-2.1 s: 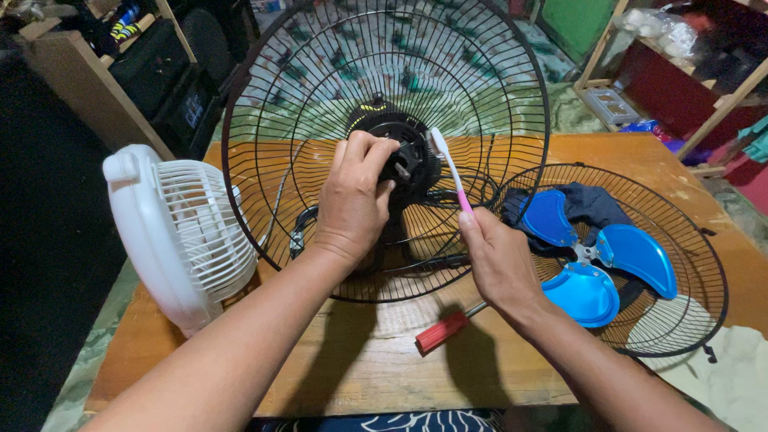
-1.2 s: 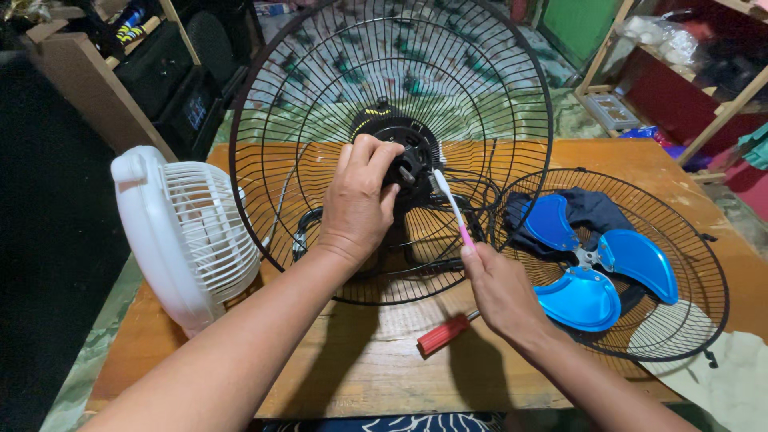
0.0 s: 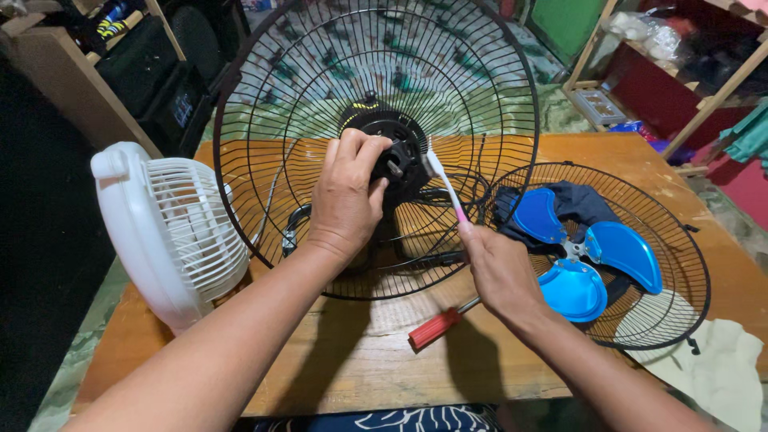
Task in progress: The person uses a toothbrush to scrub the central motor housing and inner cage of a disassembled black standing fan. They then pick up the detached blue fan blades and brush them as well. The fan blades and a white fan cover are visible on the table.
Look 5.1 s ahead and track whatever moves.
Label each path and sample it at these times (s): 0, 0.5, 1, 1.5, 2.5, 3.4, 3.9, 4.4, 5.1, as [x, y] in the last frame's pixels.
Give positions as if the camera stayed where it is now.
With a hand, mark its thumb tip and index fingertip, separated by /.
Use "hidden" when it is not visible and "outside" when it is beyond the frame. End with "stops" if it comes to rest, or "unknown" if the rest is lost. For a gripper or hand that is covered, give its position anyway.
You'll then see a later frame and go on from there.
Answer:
pink and white toothbrush: [461, 215] [452, 219] [459, 210] [470, 171] [488, 96] [439, 179] [435, 169] [439, 166] [459, 192]
right hand: [465, 226]/[476, 259] [457, 230]/[470, 264] [464, 218]/[476, 252] [473, 183]/[478, 202] [492, 110]/[500, 153] [441, 190]/[454, 218] [438, 180]/[450, 211] [442, 179]/[456, 209] [461, 206]/[468, 240]

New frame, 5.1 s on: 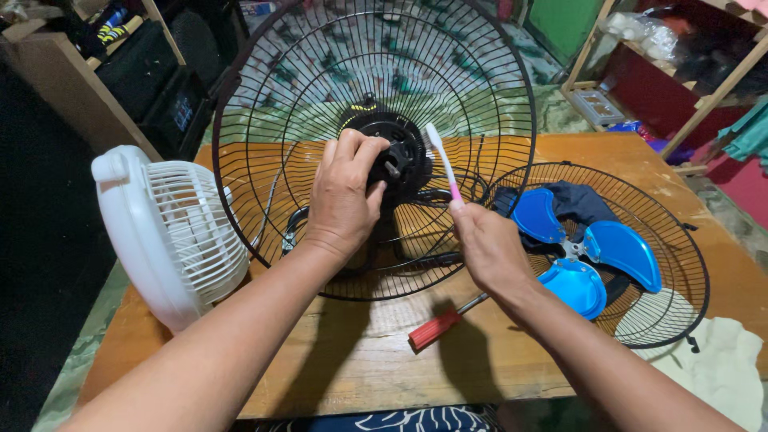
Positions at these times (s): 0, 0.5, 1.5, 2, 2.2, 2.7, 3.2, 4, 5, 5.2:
pink and white toothbrush: [455, 192] [452, 206] [490, 122] [455, 162] [453, 136] [457, 137] [449, 179] [439, 170] [429, 168] [426, 193]
left hand: [381, 186]/[384, 147] [375, 187]/[383, 147] [375, 186]/[384, 146] [373, 186]/[382, 145] [375, 186]/[384, 146] [373, 182]/[383, 142] [375, 182]/[382, 140] [376, 183]/[383, 139] [370, 181]/[369, 124] [369, 181]/[374, 140]
right hand: [457, 205]/[465, 239] [453, 220]/[463, 240] [489, 136]/[500, 148] [456, 175]/[461, 203] [452, 147]/[457, 176] [457, 150]/[457, 180] [451, 192]/[457, 223] [439, 179]/[442, 207] [433, 178]/[437, 203] [426, 205]/[434, 234]

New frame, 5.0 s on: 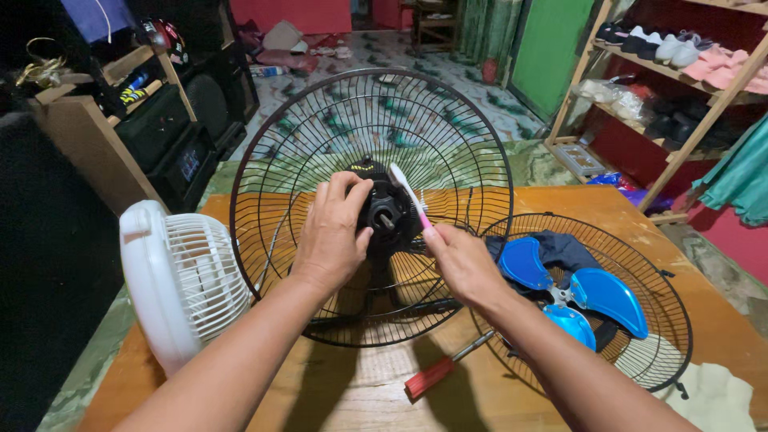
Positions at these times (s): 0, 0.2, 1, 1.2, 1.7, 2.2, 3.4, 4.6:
pink and white toothbrush: [424, 220] [421, 242] [421, 249] [436, 233] [424, 254] [432, 243] [434, 241] [440, 237]
left hand: [369, 233]/[369, 183] [368, 233]/[373, 196] stops
right hand: [427, 230]/[432, 252] [422, 255]/[430, 281] [423, 260]/[433, 291] [439, 242]/[446, 279] [427, 260]/[454, 300] [440, 248]/[465, 293] [437, 241]/[433, 279] [440, 240]/[432, 263]

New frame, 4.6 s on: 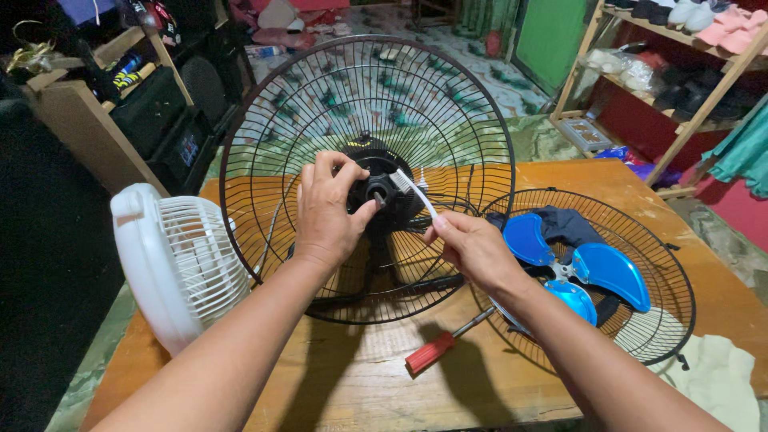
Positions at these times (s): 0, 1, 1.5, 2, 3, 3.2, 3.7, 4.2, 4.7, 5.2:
pink and white toothbrush: [436, 216] [424, 222] [426, 212] [428, 216] [426, 220] [416, 227] [415, 234] [407, 237] [407, 237] [409, 228]
right hand: [436, 219]/[427, 242] [424, 228]/[435, 255] [428, 218]/[440, 248] [420, 221]/[432, 247] [421, 227]/[432, 252] [414, 236]/[425, 260] [402, 241]/[415, 254] [405, 238]/[426, 268] [406, 239]/[420, 258] [408, 229]/[426, 255]

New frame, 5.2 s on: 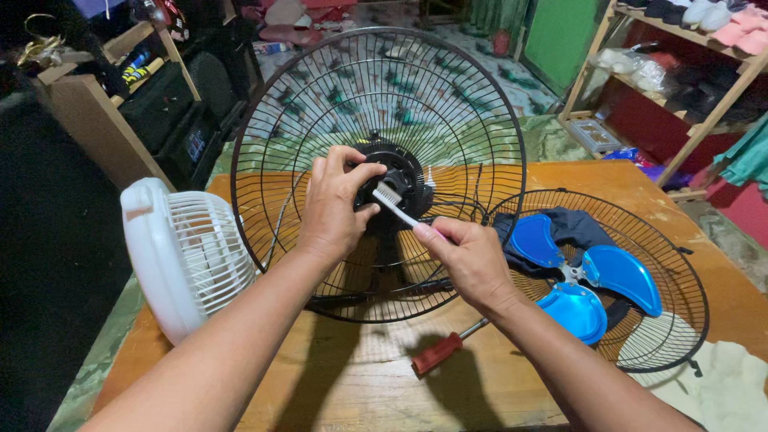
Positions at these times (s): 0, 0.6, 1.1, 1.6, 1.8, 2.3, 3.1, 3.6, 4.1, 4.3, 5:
pink and white toothbrush: [420, 227] [417, 232] [414, 236] [410, 235] [413, 227] [418, 227] [455, 197] [454, 207] [450, 226] [433, 208] [437, 221]
right hand: [419, 228]/[437, 254] [417, 235]/[426, 252] [413, 237]/[427, 258] [411, 235]/[425, 261] [414, 229]/[426, 251] [419, 228]/[429, 250] [455, 199]/[457, 219] [455, 207]/[458, 235] [452, 229]/[454, 254] [435, 208]/[439, 227] [438, 224]/[439, 244]

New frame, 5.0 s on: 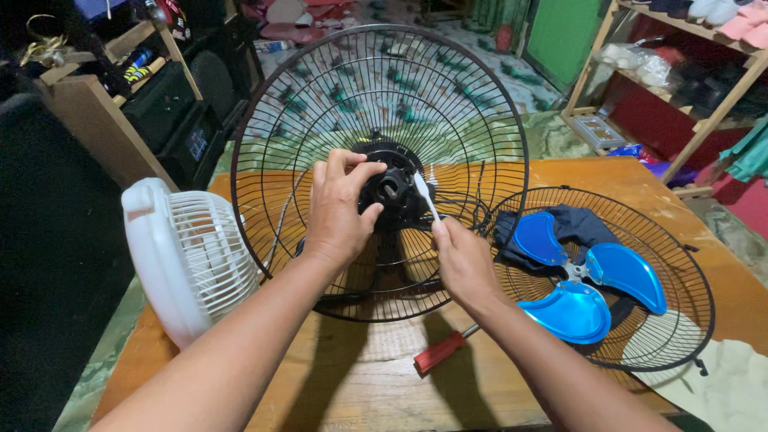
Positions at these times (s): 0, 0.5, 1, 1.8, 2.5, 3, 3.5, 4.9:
pink and white toothbrush: [437, 220] [432, 222] [430, 221] [448, 213] [407, 228] [411, 228] [408, 238] [384, 256]
left hand: [379, 212]/[381, 170] [378, 212]/[380, 169] [375, 212]/[379, 169] [373, 210]/[378, 170] [350, 213]/[378, 171] [352, 209]/[377, 171] [358, 212]/[379, 171] [257, 147]/[252, 126]
right hand: [438, 222]/[438, 243] [430, 225]/[433, 251] [429, 225]/[430, 258] [448, 215]/[448, 249] [406, 229]/[417, 242] [412, 231]/[424, 251] [407, 238]/[416, 246] [386, 262]/[389, 279]

